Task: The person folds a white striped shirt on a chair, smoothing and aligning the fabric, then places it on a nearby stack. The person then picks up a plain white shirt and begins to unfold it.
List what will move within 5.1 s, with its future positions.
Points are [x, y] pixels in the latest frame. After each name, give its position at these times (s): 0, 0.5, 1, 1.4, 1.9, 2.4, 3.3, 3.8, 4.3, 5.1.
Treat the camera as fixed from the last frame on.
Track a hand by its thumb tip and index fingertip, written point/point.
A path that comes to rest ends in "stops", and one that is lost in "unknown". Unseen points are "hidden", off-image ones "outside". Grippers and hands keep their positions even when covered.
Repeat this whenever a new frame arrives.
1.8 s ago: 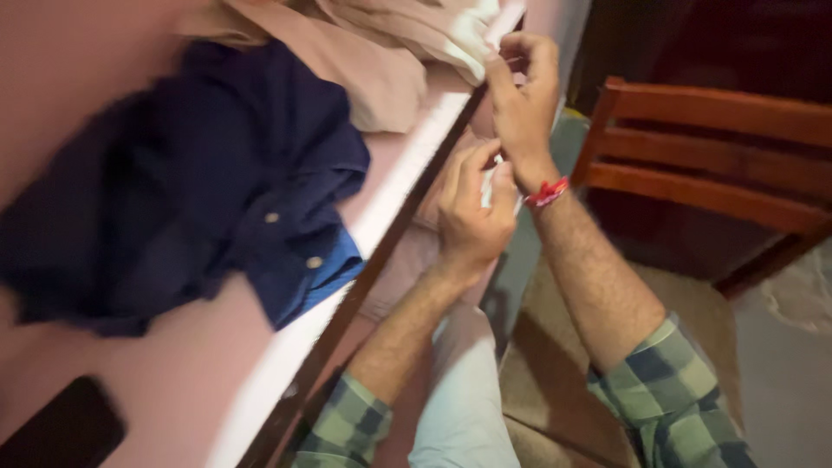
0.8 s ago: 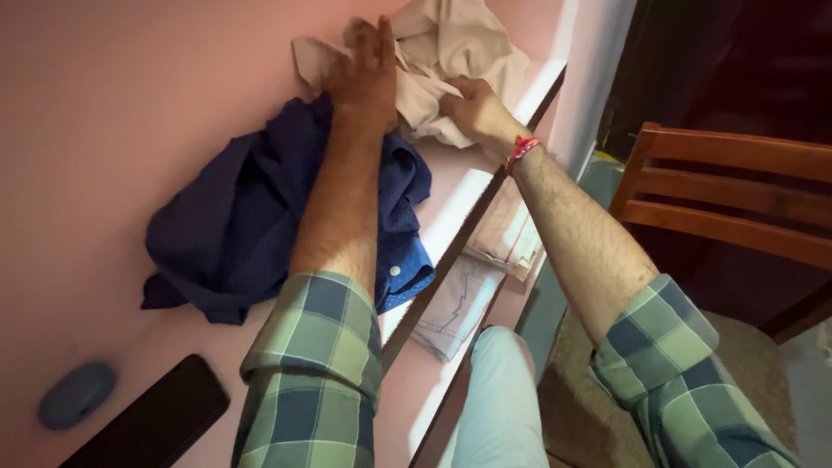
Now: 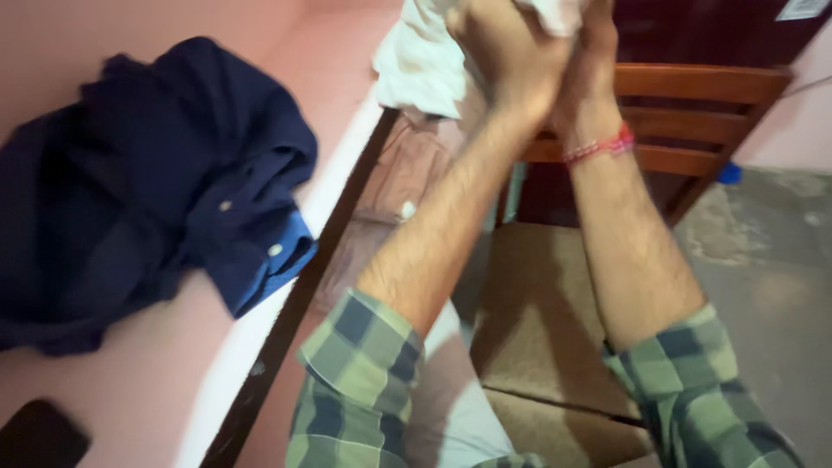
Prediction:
plain white shirt: [429, 55] [636, 288] [611, 288] [609, 291] [629, 300] [648, 303] [642, 295] [645, 282] [655, 286] [649, 385]
left hand: [588, 9]/outside [592, 265]/[558, 249] [532, 277]/[528, 275] [507, 256]/[513, 256] [544, 268]/[547, 266] [583, 308]/[575, 293] [557, 281]/[545, 265] [587, 354]/[614, 314] [588, 333]/[591, 306] [582, 291]/[612, 294]
right hand: outside [636, 305]/[666, 278] [593, 340]/[625, 311] [607, 341]/[621, 323] [734, 330]/[775, 325] [615, 338]/[629, 313] [665, 312]/[697, 275] [624, 371]/[633, 318] [676, 361]/[669, 351] [668, 350]/[722, 300]

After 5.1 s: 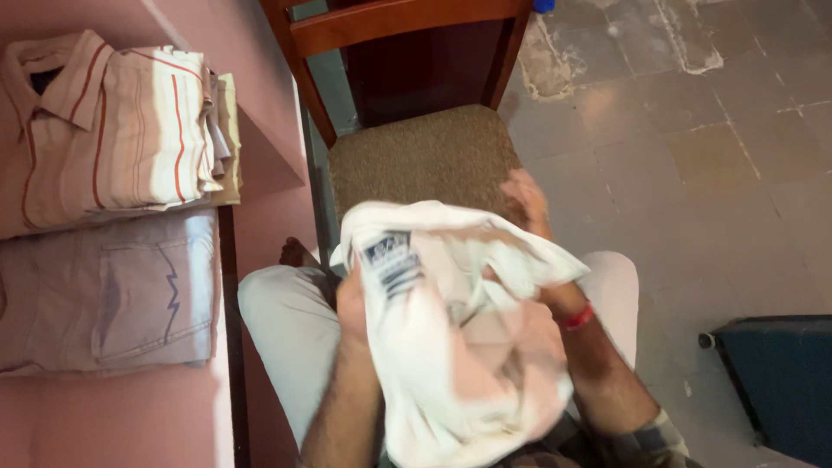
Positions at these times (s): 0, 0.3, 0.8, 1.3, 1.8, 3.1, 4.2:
plain white shirt: [458, 325] [444, 276] [428, 200] [433, 206] [418, 214] [446, 217] [446, 225]
left hand: [373, 248]/[406, 236] [362, 187]/[363, 169] [396, 169]/[346, 138] [377, 251]/[369, 240] [388, 266]/[384, 252] [411, 233]/[402, 190] [382, 211]/[390, 203]
right hand: [479, 268]/[507, 194] [492, 189]/[484, 183] [457, 170]/[473, 132] [478, 233]/[485, 215] [460, 226]/[478, 212] [481, 247]/[477, 220] [469, 293]/[490, 257]

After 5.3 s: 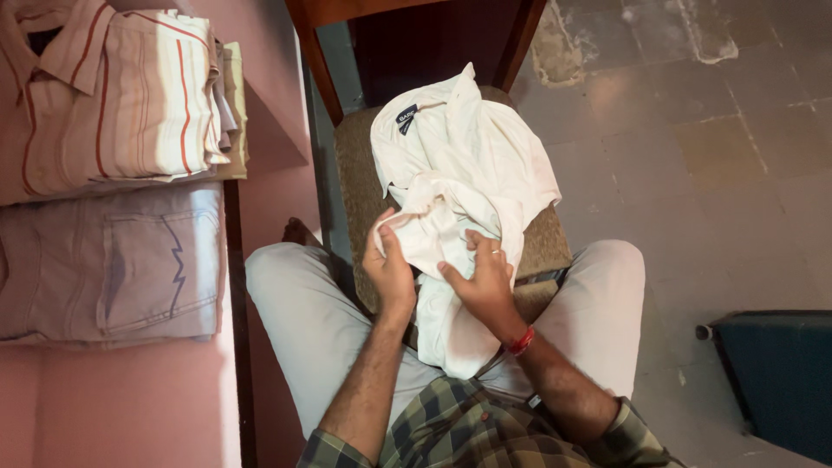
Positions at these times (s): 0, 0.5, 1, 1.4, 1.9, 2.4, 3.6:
left hand: [383, 227]/[394, 213] [385, 242]/[389, 221] [418, 258]/[429, 243] [401, 256]/[401, 245] [371, 252]/[370, 244] [392, 255]/[398, 246] [441, 264]/[448, 252]
right hand: [442, 268]/[470, 233] [473, 246]/[476, 239] [463, 257]/[466, 246] [447, 290]/[441, 287] [455, 293]/[451, 288] [466, 256]/[474, 254] [459, 258]/[458, 251]

